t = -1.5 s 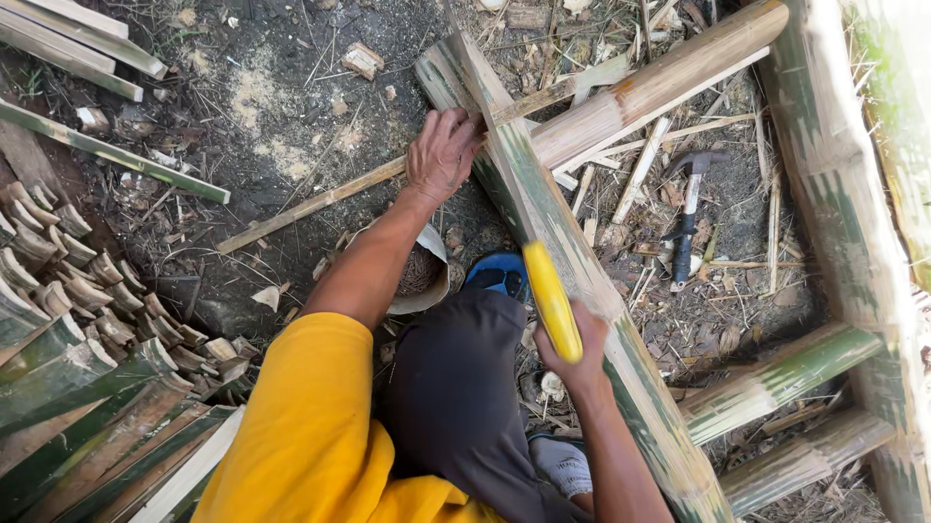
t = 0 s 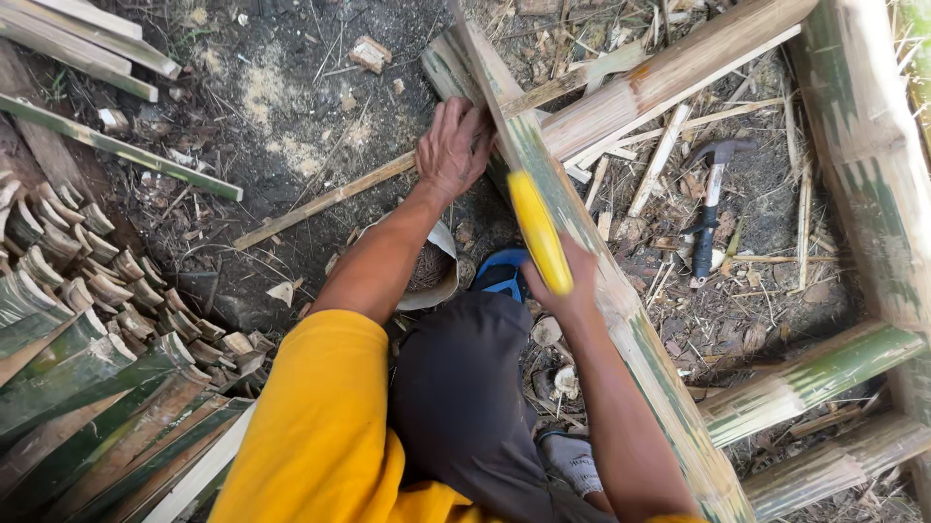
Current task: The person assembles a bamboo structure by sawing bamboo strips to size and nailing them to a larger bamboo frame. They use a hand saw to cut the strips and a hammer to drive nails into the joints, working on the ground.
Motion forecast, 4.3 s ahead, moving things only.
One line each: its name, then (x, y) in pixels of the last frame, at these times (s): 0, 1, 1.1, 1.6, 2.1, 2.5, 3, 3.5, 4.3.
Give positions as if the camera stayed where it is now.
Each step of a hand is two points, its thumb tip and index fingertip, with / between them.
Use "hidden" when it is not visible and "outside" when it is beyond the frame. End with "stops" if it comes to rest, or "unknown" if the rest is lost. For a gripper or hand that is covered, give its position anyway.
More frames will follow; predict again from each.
hand saw with yellow handle: (509, 153) (548, 261) (527, 205) (555, 228) (536, 246) (513, 179) (505, 142) (627, 247) (537, 245)
thin tan bamboo strip: (378, 174) (384, 174) (380, 176) (383, 188) (384, 181) (385, 186) (388, 186) (374, 96) (376, 179)
left hand: (489, 133)/(486, 111) (480, 135)/(479, 103) (484, 136)/(483, 102) (488, 133)/(470, 146) (487, 126)/(467, 156) (489, 132)/(468, 149) (494, 127)/(471, 146) (368, 109)/(360, 106) (333, 178)/(352, 180)
right hand: (529, 266)/(545, 259) (588, 413)/(594, 392) (553, 325)/(566, 315) (566, 332)/(580, 327) (563, 387)/(569, 373) (532, 292)/(545, 289) (522, 254)/(537, 244) (621, 369)/(633, 366) (551, 361)/(560, 353)

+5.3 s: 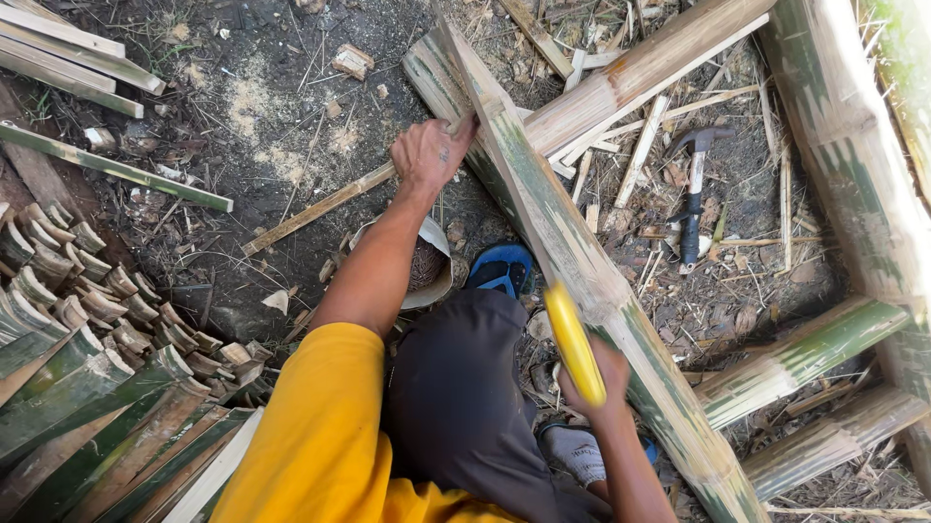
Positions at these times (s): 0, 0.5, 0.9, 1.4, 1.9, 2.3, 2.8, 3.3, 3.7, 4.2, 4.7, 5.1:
hand saw with yellow handle: (532, 232) (534, 238) (534, 242) (542, 147) (651, 40) (647, 128) stops
claw hammer: (694, 190) (694, 190) (694, 190) (694, 190) (700, 194) (704, 196) (745, 351) (658, 307) (672, 321) (671, 322) (672, 326) (694, 404)
thin tan bamboo strip: (367, 182) (364, 180) (369, 183) (373, 177) (372, 175) (437, 183) (517, 182) (509, 193) (522, 198) (522, 198) (517, 204) (514, 196)
left hand: (473, 116)/(449, 138) (467, 113)/(441, 143) (468, 121)/(446, 155) (472, 115)/(445, 142) (467, 122)/(440, 122) (522, 233)/(549, 221) (563, 288)/(599, 298) (576, 297)/(604, 291) (397, 256)/(391, 252) (411, 281)/(406, 266) (640, 340)/(645, 335) (624, 329)/(626, 328)
right hand: (564, 354)/(564, 342) (570, 361)/(569, 352) (572, 382)/(575, 364) (557, 241)/(567, 225) (690, 154)/(706, 115) (677, 271)/(707, 254) (677, 386)/(700, 373) (611, 330)/(623, 332) (617, 333)/(624, 334) (621, 338)/(629, 334) (622, 347)/(631, 342) (660, 432)/(672, 415)

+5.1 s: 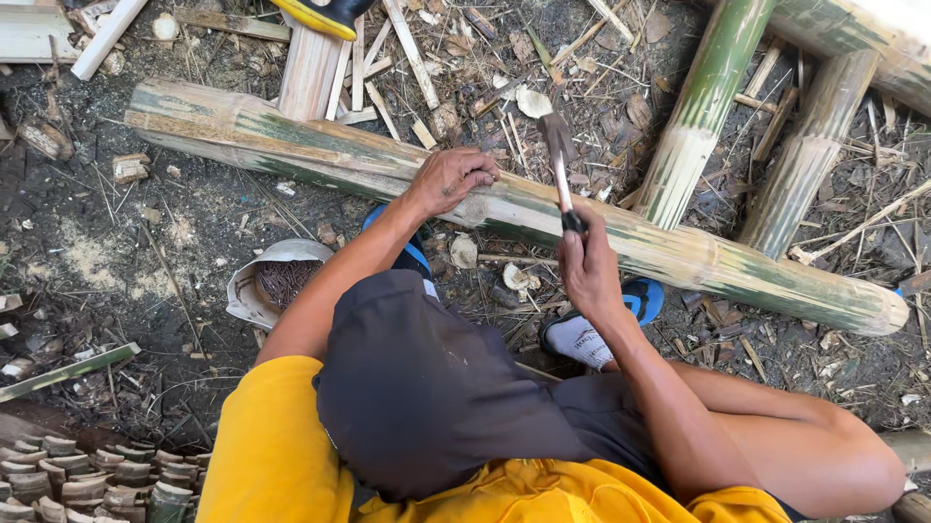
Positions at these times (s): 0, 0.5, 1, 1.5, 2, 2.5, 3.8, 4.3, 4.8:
claw hammer: (563, 186) (544, 213) (589, 220) (454, 176) (520, 162) (548, 174) (552, 212) (539, 217) (540, 223)
thin tan bamboo strip: (313, 153) (315, 147) (315, 152) (309, 157) (382, 194) (382, 194) (400, 178) stops
left hand: (491, 178)/(494, 176) (493, 181)/(494, 173) (489, 182)/(489, 177) (356, 153)/(360, 122) (312, 293)/(313, 288) (288, 273)/(288, 270) (470, 186)/(468, 181) stops
right hand: (568, 233)/(571, 211) (551, 257)/(556, 236) (581, 270)/(586, 249) (456, 216)/(469, 181) (519, 200)/(528, 186) (534, 206)/(551, 205) (553, 243)/(558, 219) (546, 250)/(549, 228) (544, 254)/(550, 230)

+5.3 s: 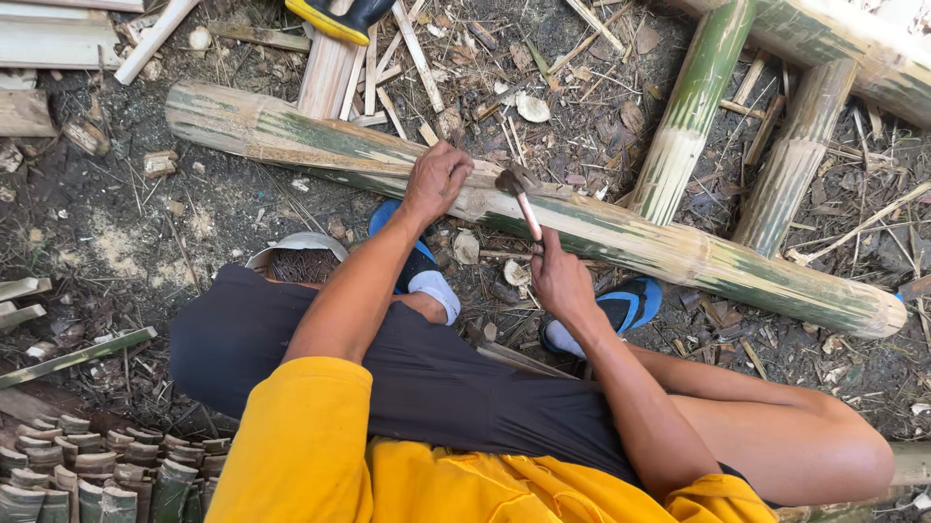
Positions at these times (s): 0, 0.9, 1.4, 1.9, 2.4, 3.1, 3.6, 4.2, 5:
claw hammer: (528, 215) (520, 200) (533, 188) (544, 209) (515, 217) (516, 226) (516, 224) (538, 216) (530, 198)
thin tan bamboo strip: (400, 170) (411, 165) (408, 163) (415, 170) (486, 180) stops
left hand: (470, 173)/(470, 171) (481, 172)/(485, 167) (481, 173)/(483, 168) (414, 186)/(410, 147) (460, 192)/(461, 165) (336, 280)/(334, 276) (287, 171)/(288, 162) (485, 176)/(484, 172) (483, 181)/(486, 174)
right hand: (537, 251)/(544, 234) (535, 235)/(539, 210) (542, 229)/(548, 206) (546, 245)/(554, 229) (523, 252)/(530, 232) (523, 264)/(530, 237) (522, 260)/(530, 239) (542, 255)/(546, 234) (541, 237)/(546, 219)

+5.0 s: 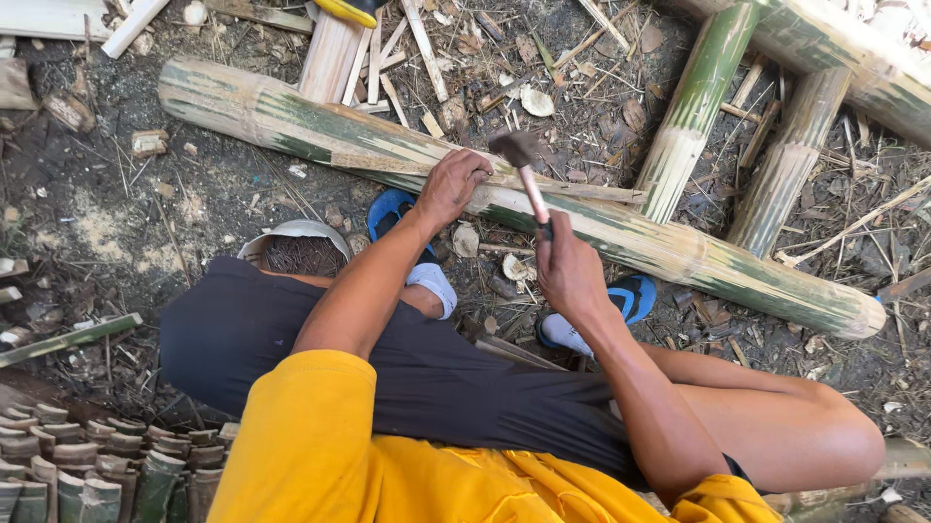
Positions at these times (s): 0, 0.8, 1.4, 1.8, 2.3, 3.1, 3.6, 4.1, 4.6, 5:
claw hammer: (532, 192) (548, 212) (535, 218) (537, 215) (542, 219) (535, 218) (537, 215) (538, 203) (532, 205) (514, 202)
thin tan bamboo strip: (487, 177) (498, 176) (555, 191) stops
left hand: (483, 175)/(487, 168) (430, 182)/(435, 157) (348, 140)/(347, 124) (311, 284)/(321, 280) (293, 287)/(303, 276) (270, 255)/(280, 238) (481, 157)/(485, 153) (481, 169)/(480, 162) stops
right hand: (543, 232)/(548, 214) (547, 255)/(557, 235) (539, 255)/(550, 240) (540, 254)/(550, 239) (543, 255)/(553, 244) (540, 256)/(548, 240) (540, 251)/(546, 240) (540, 245)/(547, 223) (528, 240)/(536, 223) (527, 236)/(536, 221)

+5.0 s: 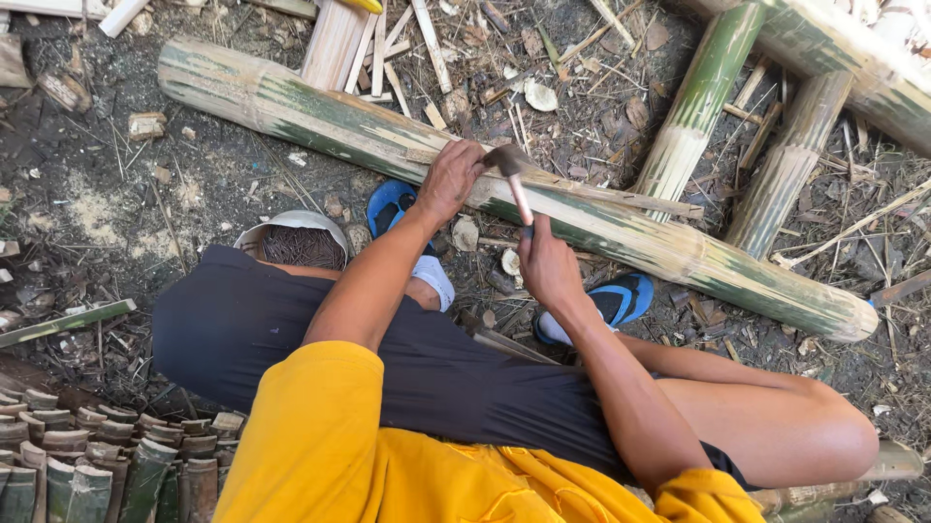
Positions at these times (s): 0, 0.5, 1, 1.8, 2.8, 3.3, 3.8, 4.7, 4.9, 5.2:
claw hammer: (519, 198) (546, 158) (571, 170) (538, 209) (533, 209) (536, 200) (525, 179) (612, 199) (645, 224) (687, 214)
thin tan bamboo strip: (556, 183) (605, 201) (605, 201) (605, 201) (605, 201) (605, 196) (615, 173) (619, 179) (637, 202) (634, 199)
left hand: (486, 168)/(484, 161) (310, 226)/(303, 225) (342, 286)/(343, 281) (318, 262)/(315, 258) (453, 129)/(458, 133) (480, 158)/(480, 155) (477, 162)/(478, 156) (490, 197)/(492, 191) (538, 275)/(542, 266) (592, 186)/(625, 166)
right hand: (531, 232)/(540, 217) (543, 193)/(554, 189) (555, 209)/(572, 194) (538, 251)/(550, 225) (530, 247)/(542, 223) (544, 235)/(544, 216) (537, 214)/(538, 197) (573, 216)/(590, 217) (599, 226)/(616, 228) (634, 243)/(653, 232)

